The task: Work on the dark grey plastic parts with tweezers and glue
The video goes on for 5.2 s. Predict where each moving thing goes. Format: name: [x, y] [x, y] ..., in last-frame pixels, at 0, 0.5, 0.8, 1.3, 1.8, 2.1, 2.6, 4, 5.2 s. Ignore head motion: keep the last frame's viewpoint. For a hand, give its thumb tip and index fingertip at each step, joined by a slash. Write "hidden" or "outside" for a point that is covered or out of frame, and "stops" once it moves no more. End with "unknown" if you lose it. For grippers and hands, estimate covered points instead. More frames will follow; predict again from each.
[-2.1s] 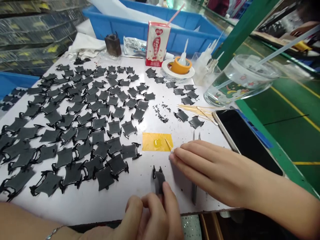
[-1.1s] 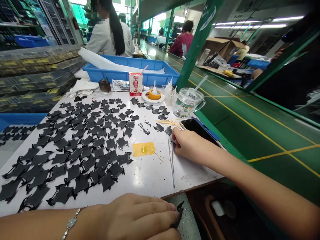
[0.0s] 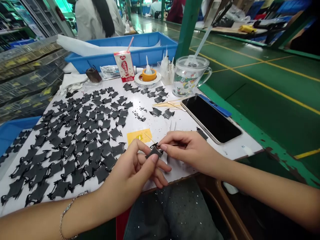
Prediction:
thin black stick: [173, 145] [172, 145] [173, 145] [171, 145] [168, 142] [168, 142] [164, 138] [172, 151] [175, 154]
left hand: [164, 147]/[155, 149] [165, 154]/[153, 160] [164, 156]/[153, 161] [167, 158]/[153, 163] [166, 162]/[153, 164] [168, 162]/[153, 164] [151, 154]/[145, 156] [155, 155]/[145, 158] [163, 153]/[160, 156]
right hand: [160, 147]/[160, 151] [157, 149]/[159, 152] [157, 152]/[159, 151] [157, 150]/[160, 152] [158, 153]/[155, 149] [159, 152]/[157, 147] [161, 142]/[154, 145] [159, 160]/[156, 168] [164, 167]/[165, 174]

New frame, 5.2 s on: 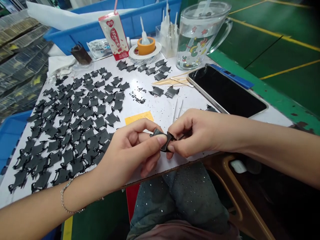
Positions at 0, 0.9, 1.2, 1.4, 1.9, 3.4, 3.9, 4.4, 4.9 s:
dark grey plastic part: [164, 139] [157, 137] [162, 145] [156, 145] [154, 144] [152, 148] [153, 147] hidden hidden
metal tweezers: [177, 112] [177, 112] [177, 112] [177, 112] [177, 112] [194, 113] [188, 114] [201, 118] [170, 91]
thin black stick: [182, 136] [191, 110] [195, 101] [188, 110] [179, 110] stops
left hand: [166, 136]/[163, 139] [157, 129]/[152, 136] [158, 139]/[154, 148] [153, 147]/[150, 157] [158, 157]/[151, 158] [161, 187]/[161, 162] [161, 181]/[161, 159] [145, 160]/[158, 154] [149, 167]/[169, 162]
right hand: [168, 151]/[170, 159] [165, 139]/[192, 141] [180, 88]/[182, 112] [180, 101]/[177, 100] [184, 109]/[176, 109] [168, 132]/[167, 137] [164, 130]/[160, 131] [169, 126]/[171, 116] [148, 95]/[154, 94]

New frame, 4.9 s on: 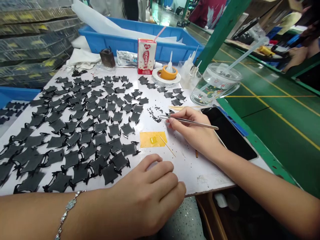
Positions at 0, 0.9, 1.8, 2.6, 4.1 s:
dark grey plastic part: hidden hidden [165, 167] [165, 166] [158, 160]
metal tweezers: [190, 122] [189, 122] [209, 191] [218, 188] [205, 146]
left hand: [177, 198]/[183, 192] [169, 197]/[178, 185] [159, 145]/[163, 139] [157, 149]/[159, 153] [166, 196]/[169, 178]
right hand: [169, 118]/[173, 119] [168, 119]/[173, 119] [192, 178]/[179, 179] [187, 170]/[188, 182] [176, 144]/[180, 147]

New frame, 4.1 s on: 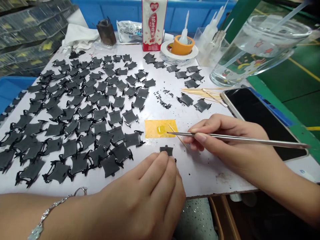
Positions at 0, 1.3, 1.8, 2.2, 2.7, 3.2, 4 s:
metal tweezers: [238, 139] [234, 167] [226, 171] [242, 170] [266, 168] [240, 167] [205, 136]
left hand: [177, 200]/[180, 176] [193, 225]/[193, 184] [177, 192]/[179, 180] unknown
right hand: [191, 136]/[198, 140] [190, 160]/[197, 164] [196, 166]/[202, 167] unknown

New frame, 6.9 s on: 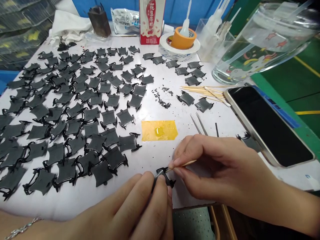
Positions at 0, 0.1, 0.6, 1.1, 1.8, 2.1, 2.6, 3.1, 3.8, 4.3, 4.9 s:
dark grey plastic part: hidden [162, 177] [161, 176] [161, 176] [161, 178] [167, 182] [188, 229] hidden [221, 165] [220, 168] [231, 175]
wooden toothpick: [182, 165] [182, 166] [189, 170] [187, 173] [171, 138] [174, 147] [174, 147] [174, 147] hidden hidden hidden
thin black stick: [217, 130] [217, 130] [217, 130] [217, 130] [217, 130] [217, 130] hidden hidden [251, 160] [249, 161] [251, 155]
right hand: [173, 169]/[177, 171] [174, 171]/[177, 172] [177, 175]/[186, 176] [179, 179]/[188, 181] [187, 156]/[183, 171] [219, 123]/[213, 124] [226, 133]/[208, 128] [251, 133]/[237, 131] [226, 159]/[216, 163] [224, 164]/[222, 168] [224, 164]/[223, 160]

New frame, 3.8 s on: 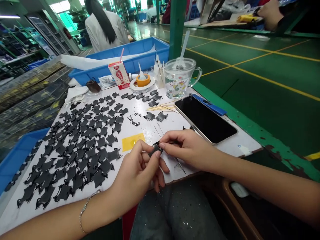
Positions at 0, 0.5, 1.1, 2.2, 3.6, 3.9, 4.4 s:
dark grey plastic part: [156, 149] [156, 152] [157, 152] [151, 153] [154, 154] [157, 152] [164, 156]
thin black stick: [173, 143] [173, 143] [171, 140] [169, 147] [173, 148] [174, 147] [175, 151]
left hand: [162, 149]/[152, 155] [165, 153]/[153, 159] [163, 156]/[154, 162] [155, 151]/[150, 157] [157, 156]/[154, 158] [161, 152]/[158, 156] [166, 152]/[165, 157]
right hand: [159, 146]/[160, 150] [160, 149]/[162, 152] [159, 149]/[159, 147] [161, 152]/[160, 156] [163, 157]/[166, 160] [164, 158]/[172, 159] [168, 166]/[173, 164]

